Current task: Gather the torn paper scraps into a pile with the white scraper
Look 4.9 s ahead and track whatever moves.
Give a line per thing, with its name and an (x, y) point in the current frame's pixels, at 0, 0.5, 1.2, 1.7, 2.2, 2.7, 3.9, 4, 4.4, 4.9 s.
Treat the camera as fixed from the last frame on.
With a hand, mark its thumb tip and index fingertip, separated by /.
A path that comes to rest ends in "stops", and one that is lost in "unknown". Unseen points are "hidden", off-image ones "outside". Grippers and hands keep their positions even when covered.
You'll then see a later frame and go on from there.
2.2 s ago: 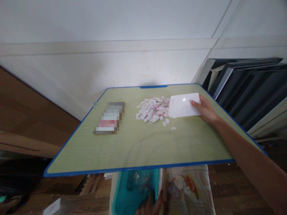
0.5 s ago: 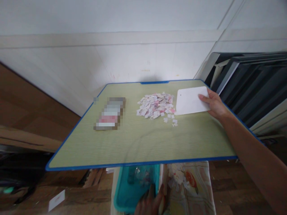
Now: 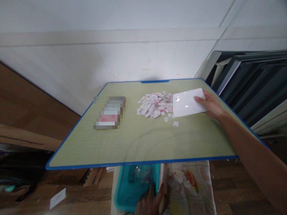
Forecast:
white plastic scraper: (189, 103) (192, 101) (187, 100) (187, 102) (187, 107) (185, 103) (183, 130) (184, 131) (186, 129) (187, 101)
left hand: (150, 202)/(161, 185) (150, 201)/(162, 184) (148, 201)/(162, 185) (148, 202)/(163, 184) (150, 203)/(163, 185) (150, 203)/(163, 184) (148, 203)/(162, 185) (148, 204)/(162, 185) (151, 206)/(162, 185) (155, 208)/(162, 184)
right hand: (195, 98)/(194, 95) (199, 97)/(196, 93) (194, 97)/(192, 93) (194, 98)/(192, 95) (192, 101)/(190, 98) (191, 99)/(190, 96) (186, 121)/(180, 117) (187, 120)/(182, 117) (189, 118)/(183, 115) (193, 97)/(191, 93)

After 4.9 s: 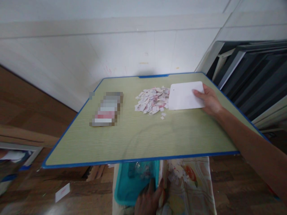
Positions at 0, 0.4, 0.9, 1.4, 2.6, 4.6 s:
white plastic scraper: (187, 96) (183, 102) (182, 104) (183, 100) (176, 101) (183, 126)
left hand: (155, 201)/(162, 179) (152, 200)/(162, 179) (153, 208)/(162, 180) (154, 205)/(162, 180) (151, 201)/(162, 180) (148, 200)/(162, 180)
right hand: (193, 92)/(191, 87) (190, 95)/(187, 92) (188, 98)/(186, 94) (190, 95)/(188, 91) (185, 97)/(183, 93) (187, 115)/(180, 112)

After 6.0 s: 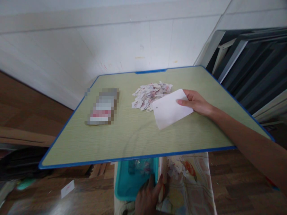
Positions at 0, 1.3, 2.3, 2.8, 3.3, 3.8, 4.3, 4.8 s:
white plastic scraper: (172, 109) (168, 115) (169, 116) (160, 128) (160, 129) (158, 127) (173, 100) (190, 86)
left hand: (148, 195)/(161, 175) (153, 201)/(161, 175) (151, 197)/(162, 175) (153, 199)/(161, 175) (154, 202)/(162, 175) (150, 196)/(162, 175) stops
right hand: (179, 101)/(175, 98) (174, 107)/(170, 105) (174, 106)/(171, 106) (167, 117)/(162, 118) (168, 117)/(163, 116) (166, 118)/(161, 117) (181, 91)/(176, 90) (194, 85)/(194, 78)

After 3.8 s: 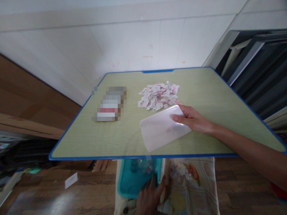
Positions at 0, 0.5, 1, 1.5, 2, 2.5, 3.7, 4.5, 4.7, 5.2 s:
white plastic scraper: (164, 128) (180, 100) (198, 87) (200, 93) (190, 98) (200, 90) (204, 116) (203, 117) (203, 117) (217, 118)
left hand: (151, 196)/(164, 176) (152, 197)/(163, 176) (152, 196)/(162, 175) (153, 199)/(162, 175) (153, 196)/(162, 174) (150, 193)/(163, 175) (153, 191)/(164, 177) (151, 193)/(163, 176) (152, 193)/(164, 177) (154, 192)/(164, 176)
right hand: (173, 118)/(168, 117) (190, 92)/(184, 91) (203, 87)/(202, 79) (204, 92)/(201, 86) (196, 96)/(193, 90) (206, 92)/(205, 87) (207, 123)/(207, 124) (205, 127)/(201, 123) (205, 125)/(201, 121) (219, 125)/(222, 126)

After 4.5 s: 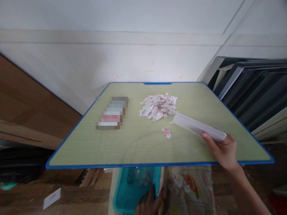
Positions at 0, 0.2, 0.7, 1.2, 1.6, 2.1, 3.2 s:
white plastic scraper: (199, 127) (199, 127) (211, 128) (204, 126) (207, 129) (203, 141) (201, 129)
left hand: (148, 209)/(161, 189) (149, 209)/(161, 190) (151, 208)/(162, 190) (148, 206)/(162, 189) (146, 206)/(162, 189) (148, 206)/(163, 189) (151, 214)/(162, 189)
right hand: (201, 136)/(198, 132) (201, 135)/(198, 131) (213, 135)/(216, 135) (211, 131)/(208, 126) (217, 130)/(216, 127) (211, 137)/(210, 137) (209, 133)/(206, 129)

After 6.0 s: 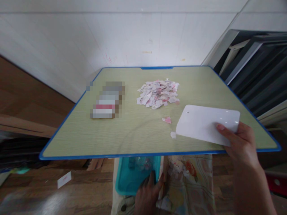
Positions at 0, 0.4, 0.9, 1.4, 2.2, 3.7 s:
white plastic scraper: (208, 124) (216, 119) (215, 126) (208, 133) (209, 128) (209, 116)
right hand: (217, 126)/(216, 121) (222, 122)/(223, 117) (223, 126)/(224, 121) (216, 133)/(218, 134) (219, 127)/(219, 122) (213, 125)/(212, 118)

